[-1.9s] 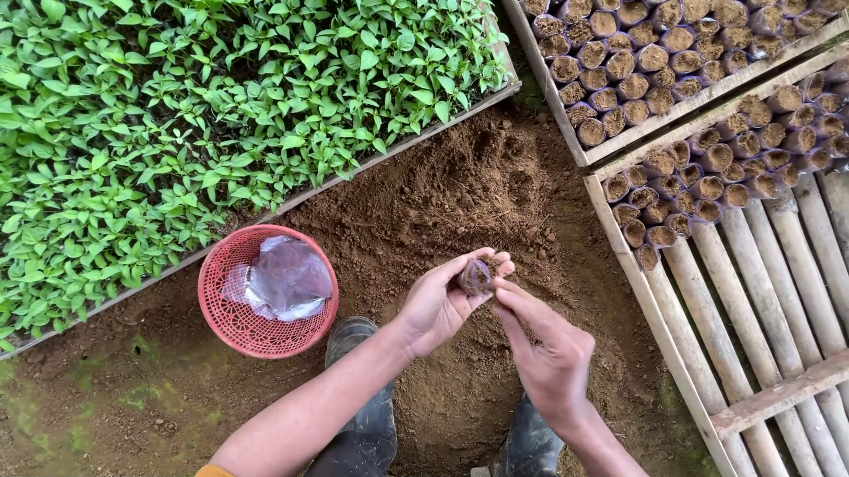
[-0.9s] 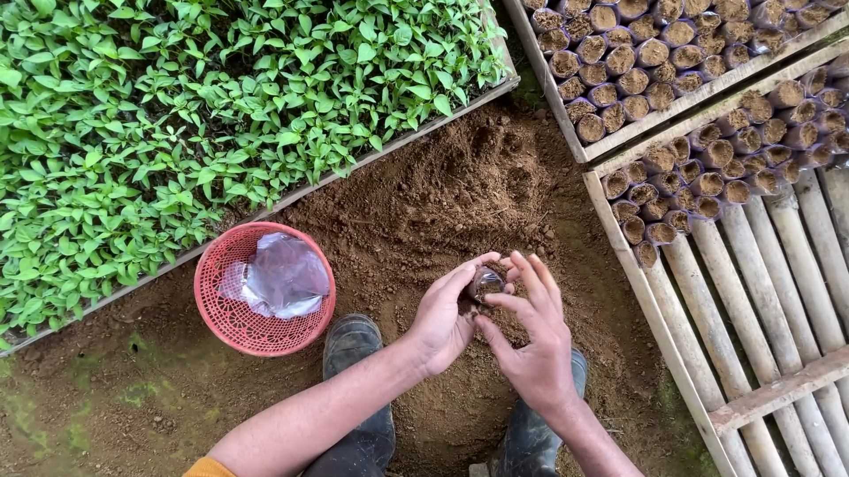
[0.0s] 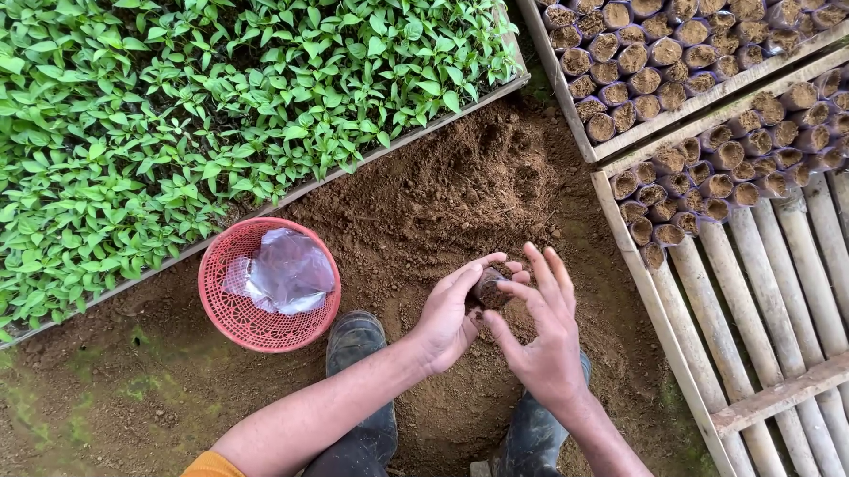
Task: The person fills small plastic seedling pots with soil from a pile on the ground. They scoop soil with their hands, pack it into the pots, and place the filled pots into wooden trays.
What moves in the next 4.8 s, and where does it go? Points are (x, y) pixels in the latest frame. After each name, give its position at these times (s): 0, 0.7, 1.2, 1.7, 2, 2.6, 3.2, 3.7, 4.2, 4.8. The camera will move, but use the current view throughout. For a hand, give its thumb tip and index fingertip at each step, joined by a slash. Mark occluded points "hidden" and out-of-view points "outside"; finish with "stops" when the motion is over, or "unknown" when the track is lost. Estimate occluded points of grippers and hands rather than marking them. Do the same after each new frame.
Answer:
small purple plastic seedling pot: (492, 288) (490, 286) (488, 293) (486, 295) (482, 295) (452, 261) (447, 255) (453, 261) (475, 271) (479, 278)
left hand: (479, 264)/(505, 253) (479, 268)/(504, 254) (482, 271)/(505, 258) (480, 269)/(507, 262) (476, 266)/(501, 266) (447, 237)/(472, 234) (444, 231)/(470, 226) (448, 237)/(475, 232) (466, 248)/(494, 246) (473, 254)/(498, 252)
right hand: (486, 314)/(498, 281) (490, 303)/(497, 281) (499, 301)/(488, 293) (515, 316)/(488, 300) (513, 312)/(499, 296) (488, 292)/(470, 279) (526, 277)/(528, 262) (505, 300)/(484, 286) (511, 307)/(516, 287) (492, 311)/(499, 287)

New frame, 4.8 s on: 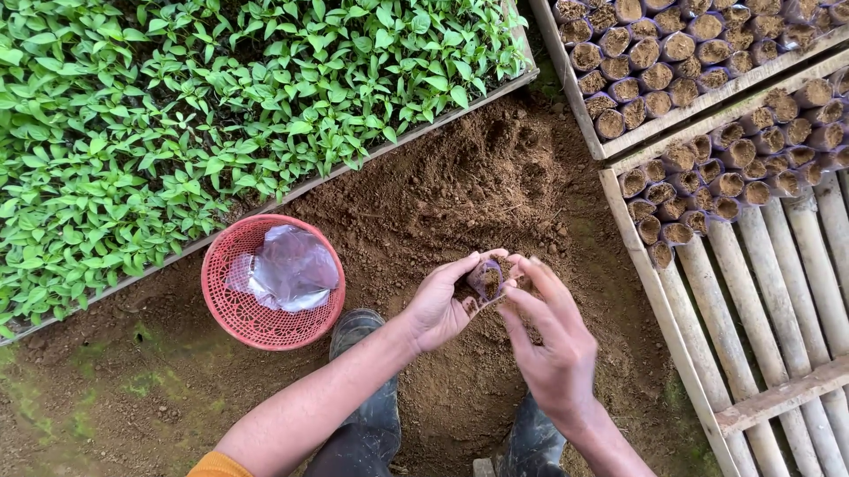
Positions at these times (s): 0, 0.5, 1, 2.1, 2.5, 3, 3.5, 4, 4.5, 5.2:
small purple plastic seedling pot: (486, 278) (487, 277) (442, 242) (457, 258) (484, 271) (495, 279) (495, 283) (491, 282) (435, 239) (427, 235)
left hand: (479, 254)/(505, 251) (480, 257)/(507, 254) (437, 221)/(466, 218) (453, 234)/(476, 228) (477, 249)/(502, 247) (487, 261)/(511, 257) (486, 260)/(510, 258) (483, 260)/(509, 259) (430, 217)/(454, 211) (421, 212)/(445, 204)
right hand: (499, 312)/(507, 288) (480, 318)/(486, 276) (520, 316)/(550, 283) (527, 261)/(524, 254) (515, 300)/(518, 278) (503, 297)/(508, 282) (496, 308)/(510, 278) (484, 320)/(489, 282) (518, 300)/(545, 269) (437, 345)/(424, 308)

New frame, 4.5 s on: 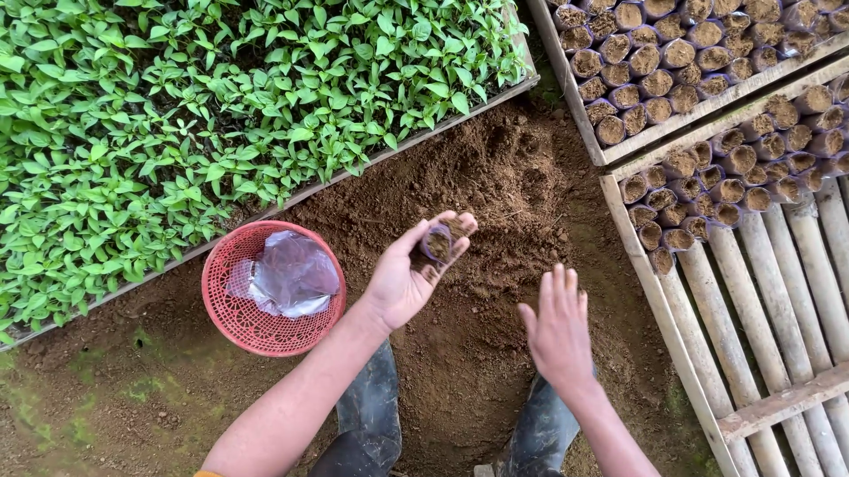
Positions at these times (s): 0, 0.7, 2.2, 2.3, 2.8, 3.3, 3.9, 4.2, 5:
small purple plastic seedling pot: (436, 244) (428, 240) (486, 275) (488, 277) (486, 281) (489, 283) (493, 287) (492, 288) (486, 283)
left hand: (431, 222)/(456, 216) (423, 217)/(447, 209) (482, 255)/(505, 251) (481, 256)/(504, 250) (479, 257)/(504, 252) (480, 261)/(501, 256) stops
right hand: (519, 305)/(546, 274) (438, 350)/(425, 312) (490, 301)/(497, 270) (495, 306)/(507, 273) (485, 314)/(496, 272) (490, 313)/(498, 298) (485, 314)/(493, 302) (489, 317)/(498, 302) (477, 327)/(488, 277)

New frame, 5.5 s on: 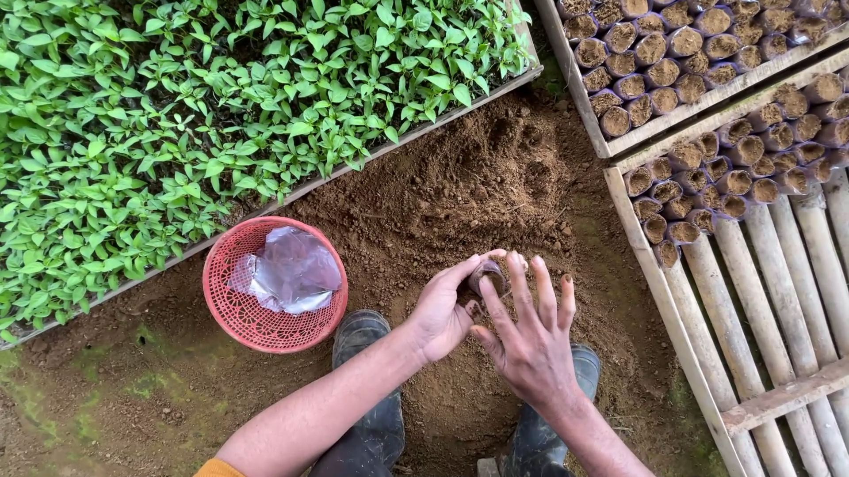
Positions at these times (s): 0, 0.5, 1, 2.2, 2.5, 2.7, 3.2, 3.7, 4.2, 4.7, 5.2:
small purple plastic seedling pot: (486, 278) (475, 268) (417, 225) (484, 267) (487, 270) (490, 271) (486, 270) (484, 271) (478, 269) (442, 243) (415, 225)
left hand: (479, 260)/(502, 254) (466, 247)/(489, 243) (407, 205)/(431, 195) (479, 242)/(498, 236) (482, 248)/(504, 242) (484, 250)/(508, 244) (479, 251)/(502, 245) (478, 255)/(495, 246) (476, 251)/(495, 240) (435, 223)/(459, 213) (402, 206)/(423, 194)
right hand: (470, 330)/(486, 279) (515, 308)/(533, 261) (524, 295)/(539, 270) (507, 286)/(507, 276) (495, 298)/(512, 273) (493, 306)/(514, 274) (481, 316)/(494, 274) (478, 317)/(485, 268) (475, 326)/(480, 269) (527, 296)/(547, 255) (435, 353)/(423, 310)

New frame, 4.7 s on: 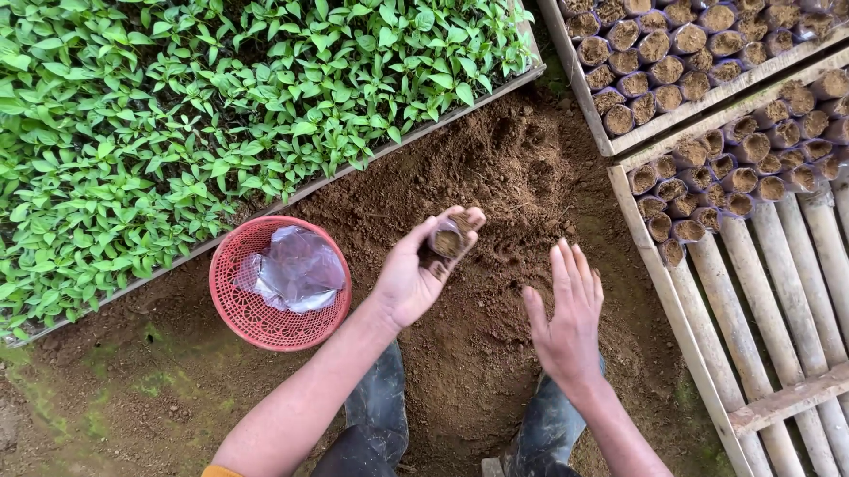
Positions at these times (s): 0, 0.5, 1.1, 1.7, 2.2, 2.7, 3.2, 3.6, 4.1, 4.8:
small purple plastic seedling pot: (444, 240) (417, 222) (423, 231) (459, 251) (486, 266) (483, 265) (482, 267) (485, 270) (486, 295) (713, 307)
left hand: (437, 220)/(461, 210) (404, 203)/(425, 191) (412, 211)/(433, 200) (452, 228)/(474, 220) (479, 247)/(503, 239) (478, 249)/(498, 237) (477, 249)/(496, 239) (478, 249)/(497, 241) (481, 257)/(510, 263) (489, 274)/(470, 227)
right hand: (529, 293)/(549, 252) (438, 350)/(426, 307) (473, 295)/(443, 277) (500, 287)/(496, 281) (482, 310)/(497, 265) (477, 315)/(479, 264) (471, 326)/(475, 265) (488, 302)/(513, 246) (486, 304)/(480, 270) (676, 303)/(675, 290)

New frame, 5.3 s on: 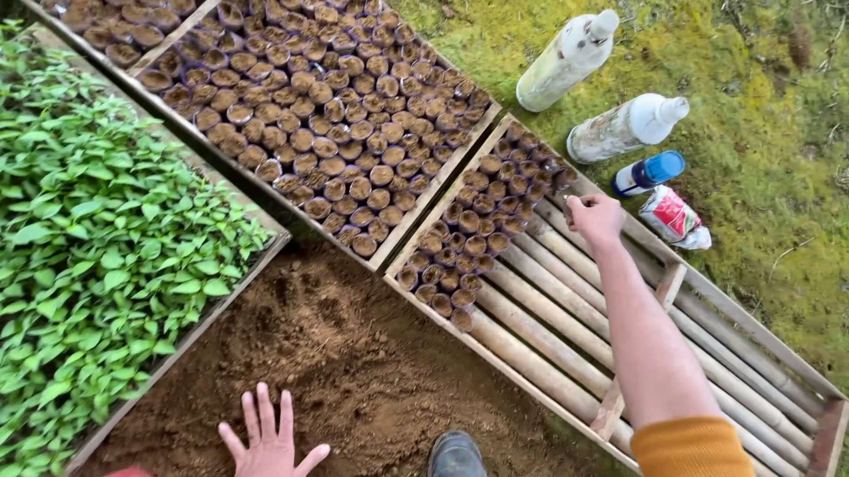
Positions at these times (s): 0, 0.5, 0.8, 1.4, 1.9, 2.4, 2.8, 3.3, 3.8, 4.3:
small purple plastic seedling pot: (570, 208) (558, 191) (551, 204) (557, 199) (561, 201) (557, 195) hidden hidden hidden hidden
left hand: (330, 446)/(282, 391) (334, 447)/(289, 390) (332, 447)/(290, 391) (336, 445)/(293, 390) (332, 445)/(292, 390) (332, 443)/(289, 390) (294, 444)/(310, 419) (218, 472)/(285, 438) outside/(245, 472) outside
right hand: (568, 199)/(571, 206) (570, 180)/(573, 184) (560, 186)/(563, 194) (560, 186)/(563, 192) (558, 185)/(563, 199) (536, 290)/(529, 294) outside outside outside/(308, 458) outside

